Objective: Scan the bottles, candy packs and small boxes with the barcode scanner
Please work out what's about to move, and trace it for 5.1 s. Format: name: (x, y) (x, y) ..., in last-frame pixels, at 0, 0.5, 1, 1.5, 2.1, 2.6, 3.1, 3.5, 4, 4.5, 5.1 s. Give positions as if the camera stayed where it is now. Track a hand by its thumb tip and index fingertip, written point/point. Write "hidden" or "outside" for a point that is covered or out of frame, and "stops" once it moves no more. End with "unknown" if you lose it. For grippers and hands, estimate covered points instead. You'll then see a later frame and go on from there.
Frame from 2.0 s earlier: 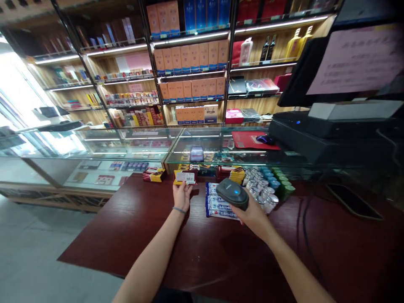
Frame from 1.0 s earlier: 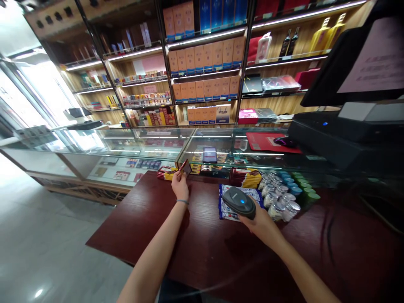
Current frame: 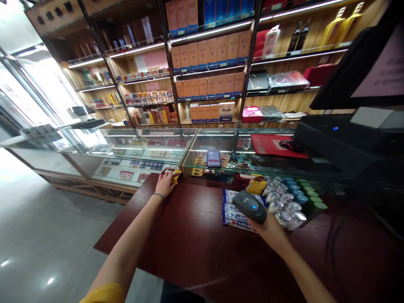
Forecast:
dark gray barcode scanner: (249, 206) (275, 206) (308, 218) (310, 222) (249, 217) (242, 217) (236, 209) (229, 206) (228, 206) (238, 207) (288, 211)
small red and yellow box: hidden hidden hidden (258, 180) (205, 186) (204, 185) (175, 175) (172, 172) (173, 171) (174, 171) hidden
left hand: (174, 184)/(176, 175) (185, 178)/(184, 171) (255, 187)/(263, 177) (259, 190)/(264, 184) (204, 189)/(200, 187) (204, 189)/(200, 187) (176, 181)/(173, 182) (171, 179)/(175, 177) (175, 178)/(177, 175) (174, 179)/(176, 173) (229, 182)/(234, 174)
right hand: (247, 215)/(246, 202) (269, 215)/(268, 209) (305, 229)/(302, 217) (304, 231)/(303, 217) (250, 230)/(250, 214) (243, 227)/(243, 215) (235, 219)/(236, 206) (228, 217)/(230, 204) (228, 214)/(229, 204) (236, 216)/(238, 205) (283, 222)/(286, 208)

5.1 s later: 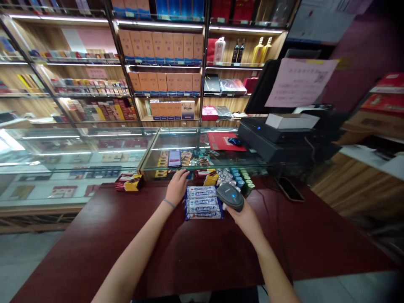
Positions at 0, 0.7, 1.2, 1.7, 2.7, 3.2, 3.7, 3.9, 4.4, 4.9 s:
dark gray barcode scanner: (230, 196) (245, 199) (241, 197) (201, 202) (192, 203) (190, 202) (190, 202) (192, 201) (217, 197) (243, 196)
small red and yellow box: hidden (210, 173) (191, 170) (158, 188) (131, 180) (129, 178) (130, 177) (130, 177) hidden hidden
left hand: (187, 180)/(191, 173) (211, 181)/(215, 176) (189, 177)/(189, 172) (158, 191)/(155, 190) (132, 185)/(128, 186) (130, 186)/(133, 182) (134, 185)/(134, 180) (135, 185)/(134, 180) (162, 180)/(161, 174) (217, 188)/(215, 176)
right hand: (227, 205)/(229, 193) (243, 208)/(244, 197) (235, 205)/(238, 199) (199, 212)/(201, 199) (191, 212)/(193, 201) (189, 211)/(191, 199) (190, 211)/(191, 200) (192, 210)/(193, 199) (215, 206)/(218, 193) (239, 204)/(241, 195)

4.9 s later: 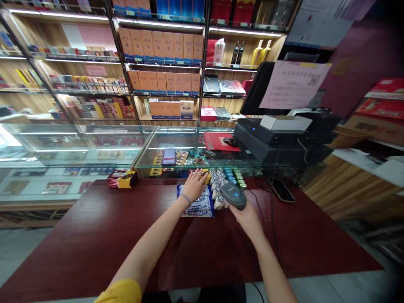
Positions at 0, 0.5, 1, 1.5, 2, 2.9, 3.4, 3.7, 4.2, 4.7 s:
dark gray barcode scanner: (233, 195) (235, 198) (227, 198) (187, 206) (186, 204) (176, 201) (178, 199) (178, 199) (194, 196) (225, 197)
small red and yellow box: hidden (202, 173) (175, 177) (153, 185) (154, 185) (119, 174) (122, 173) (122, 173) hidden hidden
left hand: (209, 187)/(207, 175) (203, 181)/(208, 176) (173, 180)/(169, 175) (151, 187)/(148, 188) (151, 187)/(148, 188) (120, 182)/(125, 180) (125, 185)/(128, 177) (127, 184)/(129, 177) (142, 175)/(144, 171) (194, 182)/(198, 175)
right hand: (229, 203)/(231, 194) (232, 206)/(233, 198) (221, 205)/(225, 197) (187, 215)/(189, 203) (186, 214)/(187, 204) (176, 209)/(177, 197) (177, 208)/(178, 198) (177, 208)/(179, 198) (193, 206)/(195, 193) (222, 206)/(224, 195)

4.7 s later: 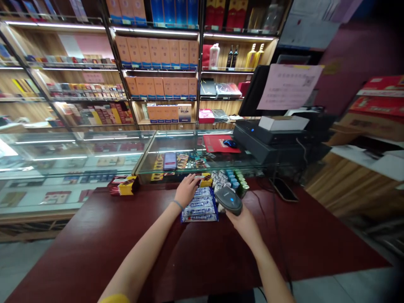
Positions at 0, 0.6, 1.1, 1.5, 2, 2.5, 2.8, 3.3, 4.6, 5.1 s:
dark gray barcode scanner: (229, 199) (234, 202) (227, 200) (203, 202) (188, 209) (188, 206) (187, 204) (183, 204) (206, 201) (232, 204)
small red and yellow box: (203, 177) (203, 176) (186, 170) (155, 188) (155, 190) (150, 187) (127, 182) (121, 181) stops
left hand: (196, 186)/(201, 178) (203, 183)/(208, 180) (183, 177)/(183, 172) (155, 193)/(151, 192) (153, 194)/(150, 193) (148, 192)/(146, 192) (127, 190)/(125, 189) (118, 190)/(125, 186) (151, 182)/(152, 175) (201, 187)/(203, 178)
right hand: (226, 209)/(228, 198) (232, 211)/(233, 200) (224, 209)/(226, 199) (200, 211)/(204, 198) (188, 220)/(187, 207) (188, 215)/(188, 203) (186, 214)/(187, 201) (183, 212)/(184, 202) (204, 211)/(205, 198) (230, 213)/(232, 202)

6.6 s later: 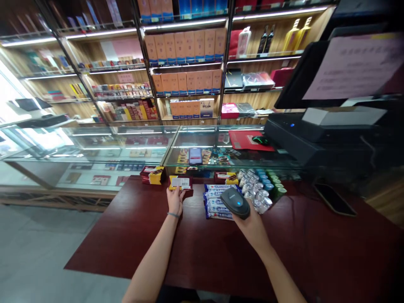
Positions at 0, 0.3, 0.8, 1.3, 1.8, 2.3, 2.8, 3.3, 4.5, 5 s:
dark gray barcode scanner: (235, 203) (217, 208) (216, 207) (218, 205) (215, 205) (216, 204) (227, 204) (257, 207) (264, 208) (235, 205)
small red and yellow box: (181, 183) (180, 182) (181, 183) (156, 173) (153, 170) stops
small red and yellow box: (226, 175) (226, 175) (226, 175) (226, 175) (226, 175) (226, 175) (226, 175) (226, 175) (215, 171) (180, 183)
left hand: (179, 185)/(174, 186) (178, 185)/(174, 185) (178, 184)/(175, 185) (155, 178)/(154, 177) (155, 174)/(159, 172) (158, 181)/(160, 170) (161, 169)/(162, 167) (214, 181)/(217, 173) (211, 176)/(214, 171) (179, 185)/(174, 184)
right hand: (233, 212)/(236, 200) (217, 218)/(217, 203) (217, 218)/(217, 206) (218, 216)/(218, 203) (214, 214)/(216, 203) (215, 212)/(217, 203) (225, 213)/(226, 202) (254, 216)/(256, 203) (261, 218)/(263, 207) (232, 214)/(238, 202)

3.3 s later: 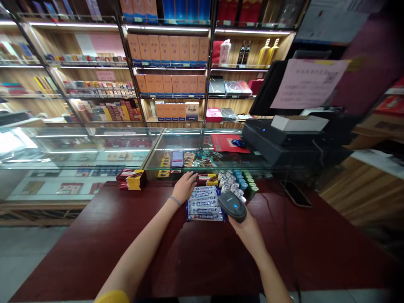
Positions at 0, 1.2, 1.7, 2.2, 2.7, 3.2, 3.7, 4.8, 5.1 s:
dark gray barcode scanner: (232, 205) (238, 206) (213, 205) (193, 215) (195, 210) (194, 208) (193, 206) (221, 205) (238, 206)
small red and yellow box: (207, 177) (195, 174) (160, 186) (159, 186) (157, 185) (127, 173) (130, 173) stops
left hand: (195, 183)/(198, 175) (191, 178)/(194, 173) (159, 189)/(155, 189) (158, 189)/(155, 189) (153, 187)/(152, 187) (125, 181)/(129, 175) (132, 181)/(136, 175) (170, 178)/(172, 171) (200, 183)/(201, 176)
right hand: (229, 215)/(232, 202) (236, 216)/(238, 205) (210, 215)/(215, 203) (193, 224)/(192, 211) (196, 219)/(197, 208) (193, 216)/(196, 205) (191, 215)/(195, 205) (219, 215)/(224, 201) (235, 216)/(238, 205)

